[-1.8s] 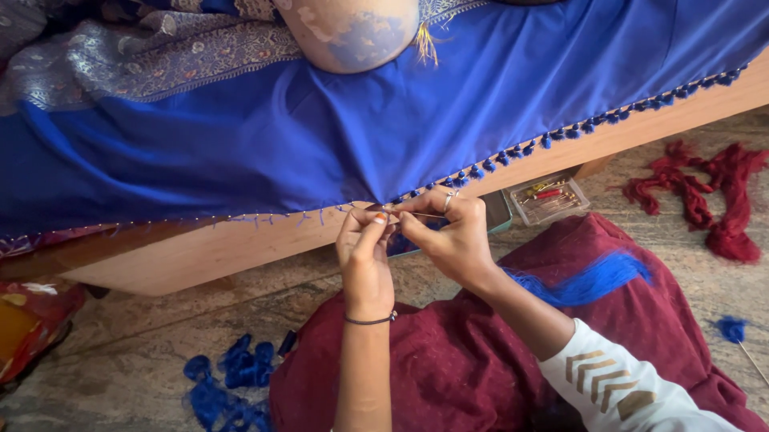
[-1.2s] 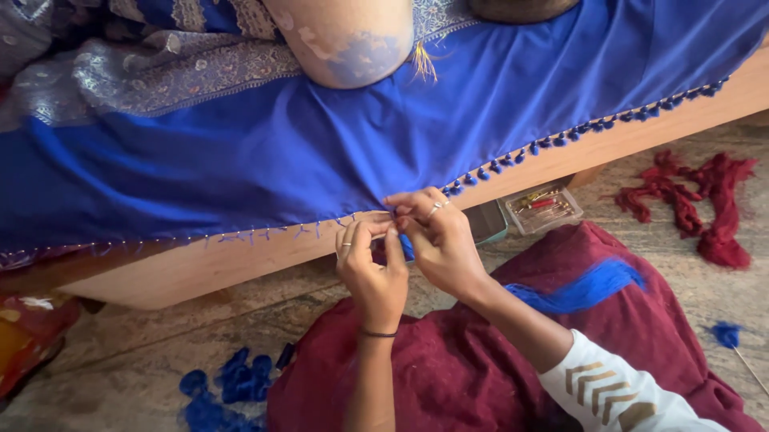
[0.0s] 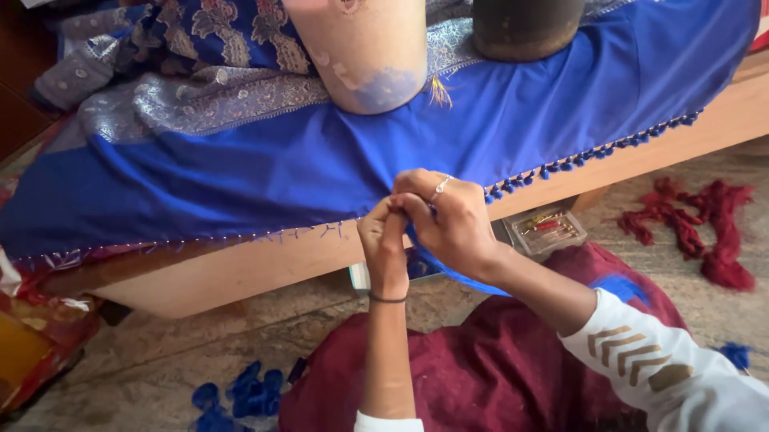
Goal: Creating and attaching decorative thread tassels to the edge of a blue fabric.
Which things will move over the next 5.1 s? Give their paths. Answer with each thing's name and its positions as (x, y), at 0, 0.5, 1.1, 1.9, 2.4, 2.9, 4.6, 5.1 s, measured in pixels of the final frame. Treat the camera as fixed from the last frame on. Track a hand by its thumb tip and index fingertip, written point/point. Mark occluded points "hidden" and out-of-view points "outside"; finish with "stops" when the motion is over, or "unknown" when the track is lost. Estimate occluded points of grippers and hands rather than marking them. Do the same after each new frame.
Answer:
long blue silk thread bundle: (471, 282) (483, 278) (469, 264) (424, 177) (394, 184) (389, 181) (428, 153) (447, 166)
left hand: (399, 210)/(413, 212) (396, 206)/(408, 215) (393, 206)/(407, 204) (411, 202)/(423, 204) (394, 211)/(408, 217) (389, 209)/(405, 214) (396, 221)/(409, 227) (405, 224)/(418, 229)
right hand: (406, 187)/(403, 184) (400, 178)/(400, 179) (396, 192)/(392, 186) (470, 60)/(469, 60) (392, 35)/(390, 41) (370, 48)/(384, 49) unknown

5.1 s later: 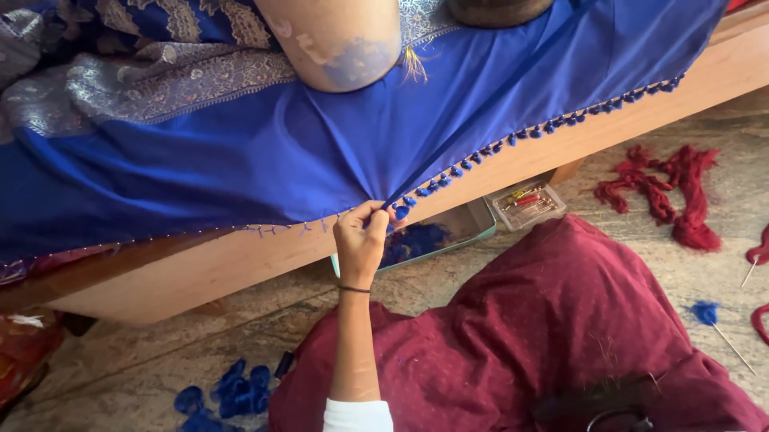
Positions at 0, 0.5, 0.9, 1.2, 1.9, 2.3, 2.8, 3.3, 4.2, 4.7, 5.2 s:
long blue silk thread bundle: (421, 146) (488, 185) (428, 277) (459, 278) (469, 283) (463, 287) (471, 294) (479, 330) (459, 293) (457, 298) (456, 290)
long metal needle: hidden hidden (505, 401) (507, 372) stops
left hand: (382, 211)/(395, 215) (378, 210)/(383, 199) (373, 210)/(383, 196) (376, 211)/(389, 195) (383, 202)/(397, 200) (377, 205)/(394, 201) (381, 213)/(377, 197) (379, 214)/(367, 221) (379, 205)/(393, 207) (379, 213)/(383, 212) (379, 221)/(393, 214)

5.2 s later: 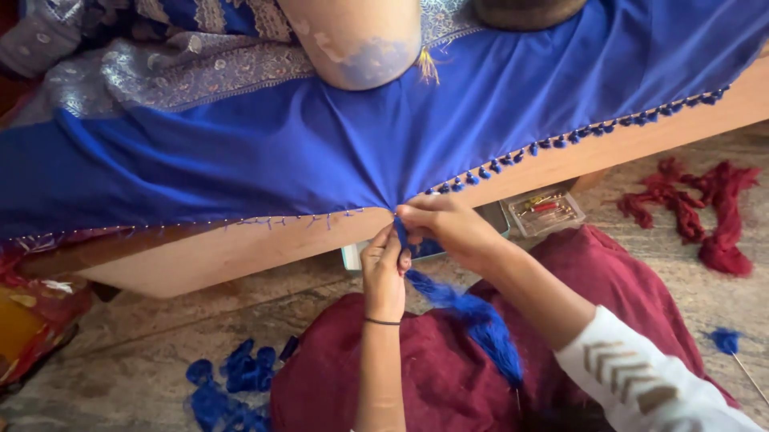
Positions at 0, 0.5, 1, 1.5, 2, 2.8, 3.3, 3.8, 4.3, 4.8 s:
long blue silk thread bundle: (469, 310) (484, 331) (454, 299) (452, 299) (454, 304) (455, 307) (465, 306) (470, 306) (463, 299) (462, 307)
dark brown comb: hidden hidden (578, 413) (547, 406) (517, 352) (447, 229) (471, 223) (478, 242) (558, 334) hidden
left hand: (396, 230)/(410, 225) (388, 207)/(402, 204) (389, 210)/(401, 207) (381, 210)/(396, 210) (384, 213)/(399, 212) (382, 211)/(397, 211) (391, 215)/(399, 222) (390, 217)/(399, 218) (396, 220)/(410, 225) (394, 233)/(394, 228)
right hand: (407, 212)/(397, 214) (404, 219)/(401, 218) (460, 303)/(453, 294) (577, 416)/(555, 401) (500, 288)/(470, 268) (457, 250)/(443, 239) (438, 207)/(430, 212) (438, 233)/(426, 232) (541, 313)/(543, 304) (393, 217)/(385, 225)

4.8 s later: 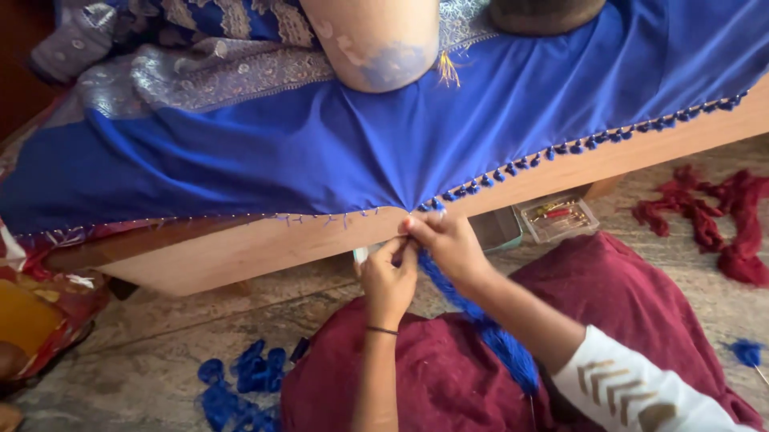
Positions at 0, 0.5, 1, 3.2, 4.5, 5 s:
long blue silk thread bundle: (478, 317) (470, 317) (506, 364) (491, 297) stops
thin gold thread: hidden hidden hidden hidden (681, 346) (533, 270)
left hand: (411, 240)/(411, 235) (409, 236)/(414, 235) (408, 236)/(414, 227) (400, 221)/(403, 220) (409, 222)/(412, 221) (417, 218)/(422, 222)
right hand: (409, 223)/(401, 232) (419, 252)/(404, 231) (412, 244)/(401, 247) unknown

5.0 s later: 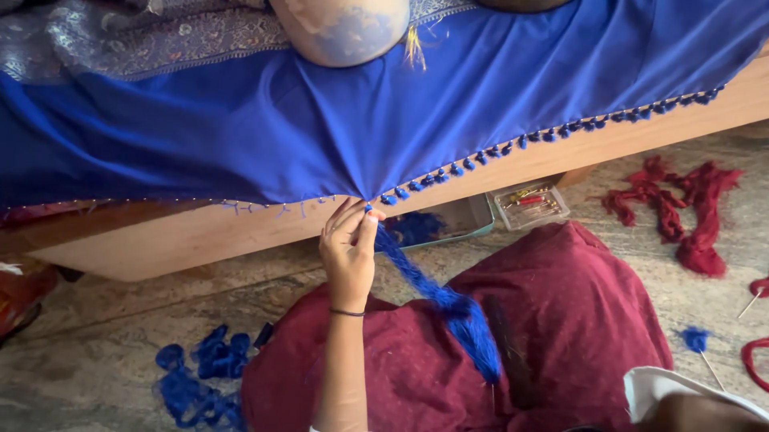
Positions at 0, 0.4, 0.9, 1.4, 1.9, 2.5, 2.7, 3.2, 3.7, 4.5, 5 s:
long blue silk thread bundle: (447, 300) (445, 300) (445, 297) (436, 298) (439, 301) (435, 302) (440, 308) (429, 300) (432, 302) (440, 300) (430, 302)
thin gold thread: (477, 283) (421, 241) (379, 208) (361, 198) (357, 207) (368, 215) (356, 218) (357, 212) (356, 213) (349, 211) (346, 211)
left hand: (370, 212)/(376, 216) (374, 213)/(379, 218) (372, 211)/(385, 214) (364, 210)/(374, 212) (365, 213)/(364, 211) (365, 218)/(373, 215) (368, 220)/(370, 219) (360, 217)/(368, 216) (355, 217)/(366, 218) (356, 217)/(357, 210) (351, 215)/(348, 208)

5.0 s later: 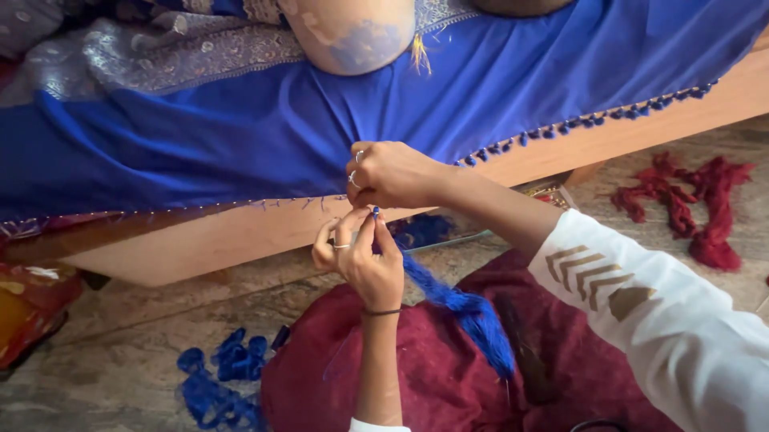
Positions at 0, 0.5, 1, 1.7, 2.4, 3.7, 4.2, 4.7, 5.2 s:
thin gold thread: (375, 212) (378, 209) (376, 205) (384, 204) (380, 203) (380, 207) (387, 200) (372, 189) (382, 195)
left hand: (380, 217)/(376, 210) (378, 214)/(388, 217) (382, 203)/(379, 206) (386, 208)/(390, 204) (370, 199)/(369, 198) (367, 204)/(362, 206) (382, 201)/(380, 198) (369, 193)/(364, 192) (370, 200)/(369, 196)
right hand: (361, 209)/(364, 205) (391, 217)/(383, 206) (397, 210)/(386, 202) (393, 200)/(390, 204) (394, 204)/(395, 203) (397, 205)/(397, 203) (399, 194)/(396, 192) (385, 194)/(381, 181) (396, 194)/(394, 189)

